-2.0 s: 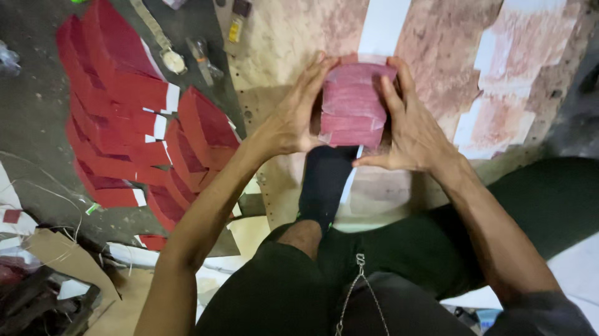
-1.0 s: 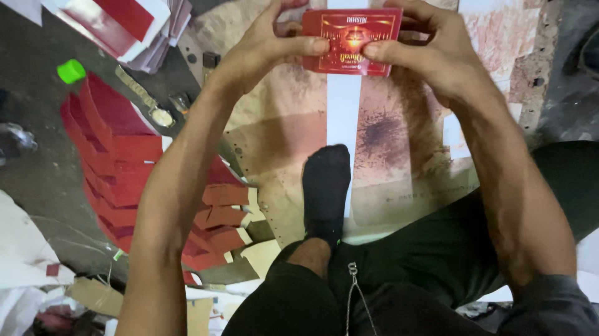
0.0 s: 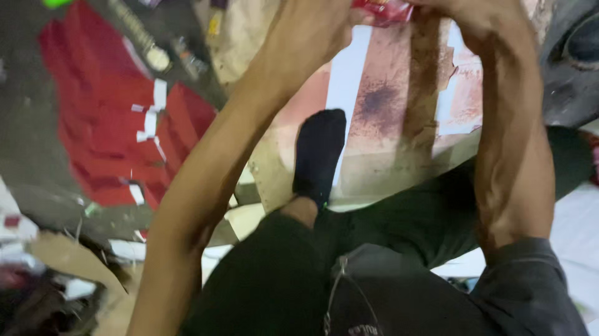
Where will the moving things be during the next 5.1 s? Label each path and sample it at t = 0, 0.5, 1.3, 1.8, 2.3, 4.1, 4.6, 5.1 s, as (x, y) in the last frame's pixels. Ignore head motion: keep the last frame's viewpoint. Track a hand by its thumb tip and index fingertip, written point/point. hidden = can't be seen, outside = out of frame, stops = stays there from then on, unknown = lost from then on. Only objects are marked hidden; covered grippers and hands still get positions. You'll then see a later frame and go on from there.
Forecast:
stack of red printed cartons: (382, 11) (371, 62) (377, 51) (354, 51) (347, 50) hidden (352, 120) (354, 117)
white paper strip: (347, 75) (347, 75) (343, 115) (380, 115) (359, 124) (354, 112) (364, 127) (343, 128)
left hand: (358, 68)/(371, 30) (354, 58)/(361, 33) (353, 59)/(359, 32) (335, 70)/(348, 41) (344, 65)/(345, 44) (340, 90)/(343, 64) (329, 141)/(345, 87) (337, 145)/(341, 89)

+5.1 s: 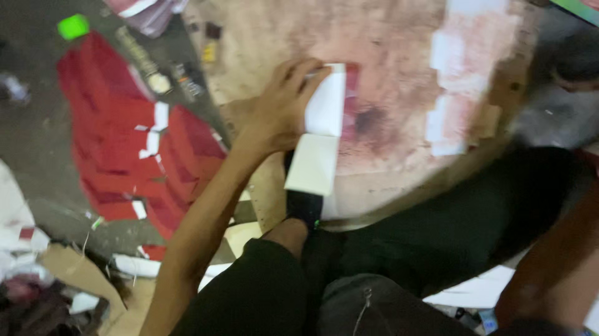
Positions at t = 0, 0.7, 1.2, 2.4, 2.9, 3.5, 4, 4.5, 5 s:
stack of red printed cartons: (341, 101) (343, 101) (345, 103) (333, 131) (316, 94) (316, 73) (344, 77) (334, 94) (326, 92)
white paper strip: (321, 126) (327, 107) (331, 89) (345, 129) (322, 93) (309, 77) (343, 59) (331, 70) (325, 95)
left hand: (324, 131)/(326, 71) (334, 143)/(315, 63) (329, 139)/(326, 81) (336, 159)/(344, 143) (319, 81)/(317, 58) (286, 71)/(281, 56) (318, 102)/(306, 77) (319, 98)/(304, 82) (304, 104)/(300, 97)
right hand: (437, 143)/(477, 103) (333, 126)/(332, 113) (348, 61)/(359, 51) (347, 120)/(354, 109) (345, 68)/(368, 28) (291, 145)/(315, 118) (369, 95)/(383, 70) (335, 92)/(363, 59) (338, 104)/(353, 81)

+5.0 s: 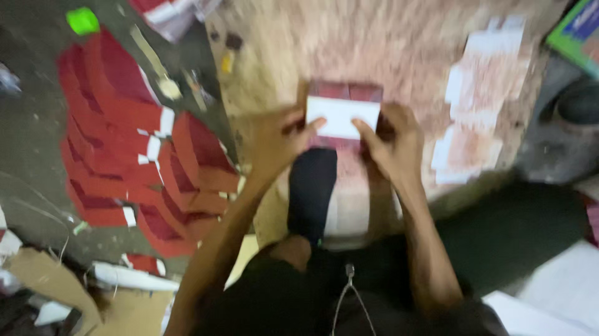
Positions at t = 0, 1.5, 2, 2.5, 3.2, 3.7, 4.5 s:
stack of red printed cartons: (343, 114) (342, 134) (341, 128) (345, 125) (314, 122) (340, 114) (361, 122)
white paper strip: (343, 117) (335, 141) (333, 132) (333, 131) (354, 127) (367, 117) (319, 130)
single flat red carton: hidden hidden hidden hidden (319, 132) (341, 119) (344, 141)
left hand: (321, 123)/(315, 116) (320, 142)/(308, 134) (318, 137)/(300, 126) (319, 139)/(300, 124) (307, 137)/(301, 130) (332, 130)/(313, 106) (315, 111)/(320, 97)

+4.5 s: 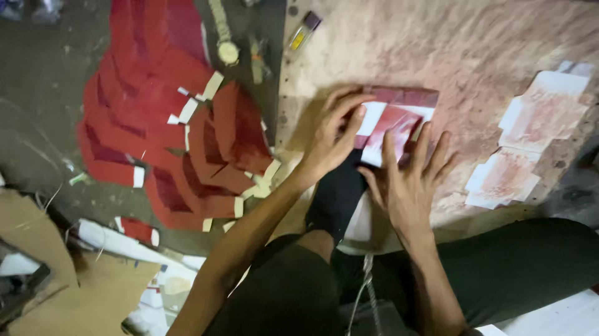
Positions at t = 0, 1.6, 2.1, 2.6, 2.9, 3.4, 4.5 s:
stack of red printed cartons: (398, 117) (382, 112) (591, 176) outside outside stops
white paper strip: (371, 118) (418, 120) (578, 138) outside outside stops
single flat red carton: (390, 133) (382, 117) outside outside hidden hidden outside
left hand: (368, 95)/(375, 81) (360, 109)/(349, 84) (586, 169)/(587, 126) outside (501, 169)/(514, 142) (300, 141)/(307, 122) (353, 137)/(356, 122)
right hand: (371, 158)/(393, 121) (526, 53)/(553, 32) (581, 207)/outside outside outside (406, 68)/(456, 16) (576, 169)/outside

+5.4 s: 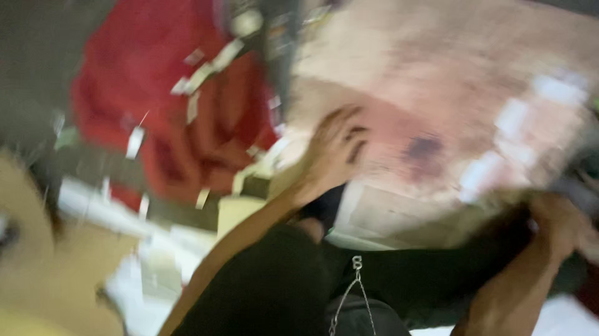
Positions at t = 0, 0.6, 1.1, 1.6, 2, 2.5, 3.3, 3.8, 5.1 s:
bunch of red and white carton blanks: hidden hidden outside outside (370, 109) (362, 134) (364, 148) (365, 157) (388, 155)
left hand: (363, 143)/(365, 133) (348, 123)/(348, 116) outside outside (360, 102)/(338, 71) (347, 150)/(363, 125) (357, 143)/(368, 122) (360, 157)/(363, 143) (364, 162)/(357, 155)
right hand: (466, 135)/(475, 140) (467, 118)/(457, 127) outside outside (367, 129)/(387, 114) (350, 150)/(389, 120) (363, 144)/(383, 131) (371, 165)/(372, 156) (391, 163)/(399, 165)

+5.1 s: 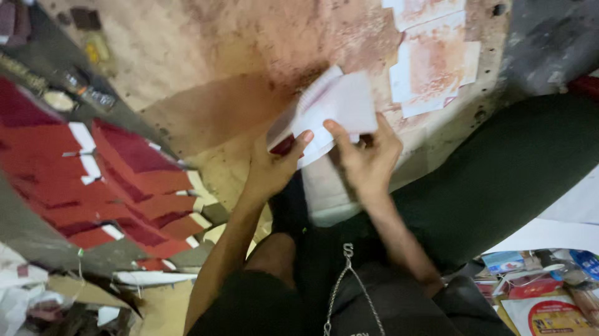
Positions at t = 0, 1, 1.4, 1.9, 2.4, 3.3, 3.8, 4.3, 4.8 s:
bunch of red and white carton blanks: (323, 114) (353, 95) (352, 86) (345, 99) (341, 83) (344, 78) (346, 75) (352, 76) (347, 82)
round dark pressing weight: hidden hidden hidden hidden hidden outside outside (449, 27) (366, 90)
left hand: (307, 136)/(303, 127) (325, 122)/(331, 85) (331, 136)/(332, 97) (317, 133)/(337, 111) (323, 131)/(347, 92) (329, 122)/(349, 88) (333, 116)/(352, 82) (350, 110)/(353, 73) (342, 113)/(327, 47)
right hand: (331, 123)/(344, 116) (353, 100)/(365, 93) (357, 100)/(404, 70) (354, 97)/(397, 50) (380, 101)/(423, 62) outside outside unknown

